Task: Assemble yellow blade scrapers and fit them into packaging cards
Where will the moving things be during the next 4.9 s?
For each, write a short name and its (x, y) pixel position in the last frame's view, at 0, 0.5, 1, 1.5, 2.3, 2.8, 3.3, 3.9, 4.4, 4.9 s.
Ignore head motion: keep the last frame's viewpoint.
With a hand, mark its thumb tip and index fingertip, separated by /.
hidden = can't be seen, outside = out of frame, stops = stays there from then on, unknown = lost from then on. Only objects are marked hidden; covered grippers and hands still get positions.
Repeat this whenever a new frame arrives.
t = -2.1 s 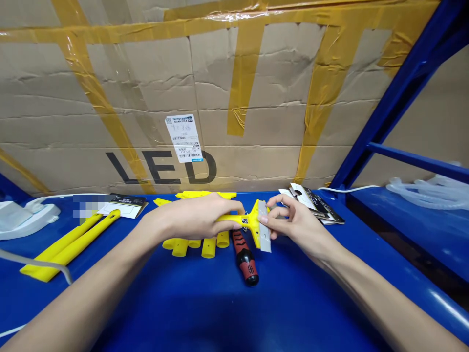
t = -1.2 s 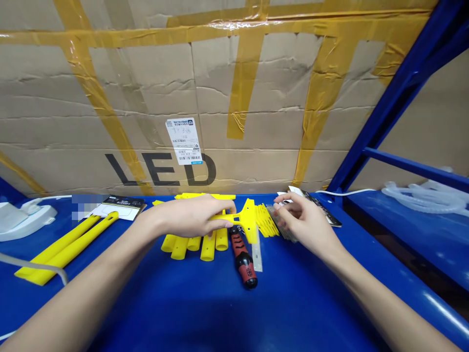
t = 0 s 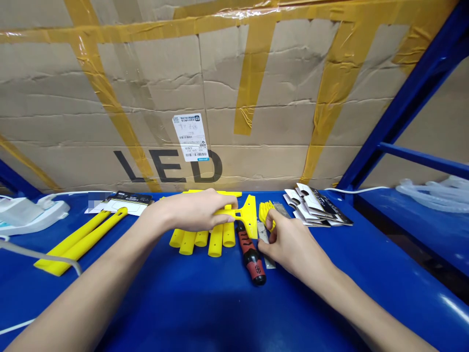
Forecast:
yellow scraper handle: (226, 213) (223, 213) (221, 220) (228, 224) (228, 221) stops
metal scraper blade: (265, 245) (275, 227) (268, 221) (262, 228) (261, 225) (254, 221) (254, 223) (256, 222) (257, 224) (253, 222)
yellow scraper clamp plate: hidden hidden hidden hidden hidden hidden (277, 212) (282, 194) (281, 204) (278, 197)
left hand: (235, 218)/(235, 213) (230, 219)/(230, 216) (229, 227)/(229, 219) (233, 232)/(230, 228) (238, 228)/(238, 226) (233, 225)/(232, 224) (235, 225)/(236, 221) (235, 225)/(238, 218) (235, 228)/(237, 221) (232, 224)/(232, 220)
right hand: (266, 240)/(269, 232) (265, 219)/(272, 217) (262, 213)/(264, 210) (256, 228)/(264, 208) (277, 197)/(277, 192) (284, 220)/(276, 209) (286, 220)/(275, 206) (283, 200)/(285, 194) (274, 205)/(287, 202) (276, 202)/(279, 193)

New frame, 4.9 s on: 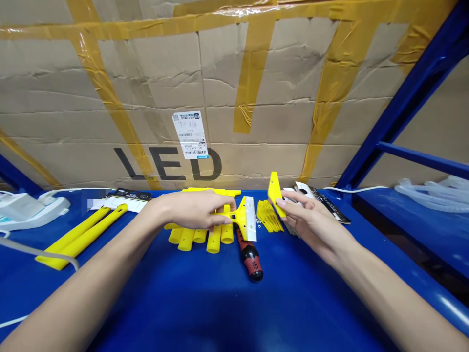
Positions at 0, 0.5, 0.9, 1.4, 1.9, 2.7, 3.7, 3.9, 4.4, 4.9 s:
metal scraper blade: (251, 218) (252, 220) (256, 236) (264, 224) (264, 224) (260, 227) (263, 217) (265, 220) (263, 221) (269, 217)
yellow scraper clamp plate: (276, 195) (262, 220) (258, 220) (255, 221) (255, 222) (251, 225) (248, 214) (251, 218) (253, 221) (259, 217)
left hand: (230, 221)/(231, 217) (234, 223)/(233, 220) (238, 223)/(237, 219) (250, 217)/(235, 225) (253, 218)/(227, 225) (248, 223)/(227, 230) (246, 212)/(220, 216) (250, 216)/(224, 220) (252, 220)/(230, 226) (260, 215)/(233, 221)
right hand: (274, 199)/(277, 191) (258, 220)/(267, 218) (256, 217)/(263, 211) (250, 228)/(262, 223) (253, 228)/(258, 227) (251, 225)/(253, 238) (261, 211)/(267, 233) (259, 215)/(266, 237) (257, 217)/(259, 215) (260, 212)/(263, 221)

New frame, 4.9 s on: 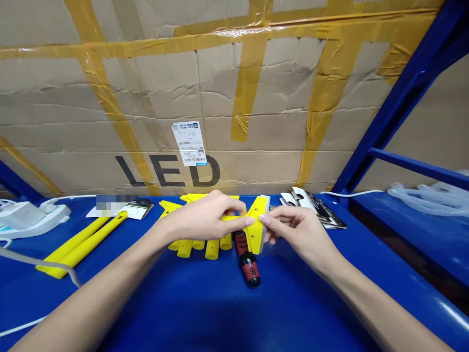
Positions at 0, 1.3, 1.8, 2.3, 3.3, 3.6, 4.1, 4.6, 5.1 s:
yellow scraper handle: (229, 218) (227, 225) (228, 224) (218, 215) (224, 228) (226, 232) (220, 230) (208, 226) (212, 230)
metal scraper blade: (265, 224) (262, 226) (261, 224) (247, 211) (253, 231) (258, 240) (252, 227) (240, 218) (245, 223)
yellow scraper clamp plate: (255, 224) (254, 224) (252, 222) (239, 210) (245, 229) (249, 234) (243, 226) (233, 217) (237, 222)
left hand: (255, 222)/(230, 228) (221, 222)/(248, 223) (220, 222)/(246, 223) (219, 215)/(235, 213) (229, 232)/(244, 234) (229, 236)/(249, 237) (228, 230)/(242, 232) (220, 224)/(231, 222) (225, 229)/(234, 227)
right hand: (255, 220)/(258, 228) (251, 225)/(262, 236) (254, 222)/(260, 231) (257, 215)/(259, 222) (258, 219)/(261, 218) (258, 220)/(252, 226) (265, 214)/(257, 211) (261, 235)/(252, 237) (265, 238)/(259, 243)

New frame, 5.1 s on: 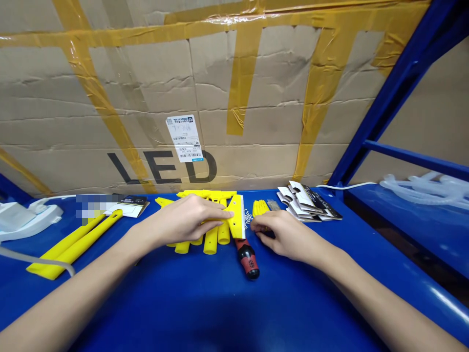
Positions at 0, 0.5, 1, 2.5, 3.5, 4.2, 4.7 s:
metal scraper blade: (243, 217) (248, 215) hidden hidden hidden (254, 224) (257, 223)
yellow scraper clamp plate: (235, 216) (240, 219) (240, 213) (245, 216) (244, 216) (243, 216) (242, 212)
left hand: (223, 223)/(232, 222) (227, 226)/(242, 226) (228, 225)/(238, 219) (234, 226)/(241, 216) (233, 228)/(244, 218) (233, 226)/(242, 217) (231, 221)/(242, 214)
right hand: (263, 231)/(257, 237) (251, 227)/(251, 235) (250, 233)/(244, 238) (256, 228)/(243, 231) (253, 226)/(241, 226) (255, 228)/(243, 223) (260, 232)/(240, 223)

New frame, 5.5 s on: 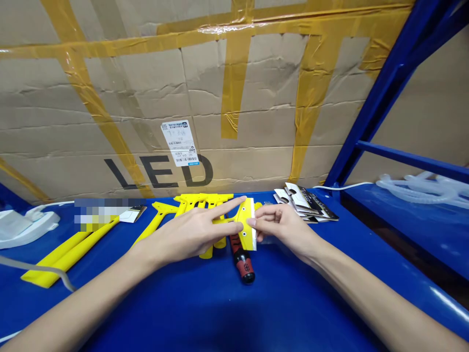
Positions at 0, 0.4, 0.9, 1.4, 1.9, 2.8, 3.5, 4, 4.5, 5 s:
yellow scraper handle: (218, 226) (221, 227) (222, 227) (195, 241) (178, 239) (188, 244) (189, 249) (193, 255) (193, 253) (190, 242)
metal scraper blade: (254, 224) (254, 224) (254, 224) (244, 197) (221, 191) (229, 194) (233, 202) (240, 209) (237, 207) (222, 194)
yellow scraper clamp plate: (245, 223) (247, 223) (247, 221) (236, 201) hidden hidden hidden hidden hidden hidden
right hand: (243, 227)/(250, 226) (243, 228)/(250, 227) (246, 223)/(251, 225) (256, 197)/(252, 211) (251, 228)/(245, 228) (261, 238)/(255, 243) (239, 223)/(239, 225) (237, 232)/(243, 214) (237, 225)/(242, 210) (247, 233)/(239, 231)

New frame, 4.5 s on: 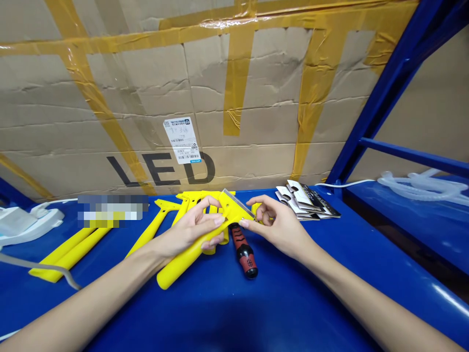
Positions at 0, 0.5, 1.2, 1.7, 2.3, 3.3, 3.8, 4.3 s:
yellow scraper handle: (196, 248) (194, 238) (195, 239) (196, 240) (196, 246) (197, 252) stops
metal scraper blade: (240, 203) (225, 191) (227, 192) (229, 195) (233, 197) (238, 201) (234, 200) (240, 204)
left hand: (228, 217)/(218, 214) (218, 207)/(211, 199) (220, 208)/(214, 201) (224, 210)/(214, 203) (225, 213)/(217, 207) (231, 222)/(224, 216) (233, 223)/(226, 218) (233, 226)/(225, 221)
right hand: (240, 221)/(245, 207) (249, 230)/(241, 228) (246, 235)/(239, 233) (260, 240)/(259, 246) (254, 206)/(249, 208) (232, 213)/(239, 205) (235, 211)/(234, 214) (233, 215)/(240, 195)

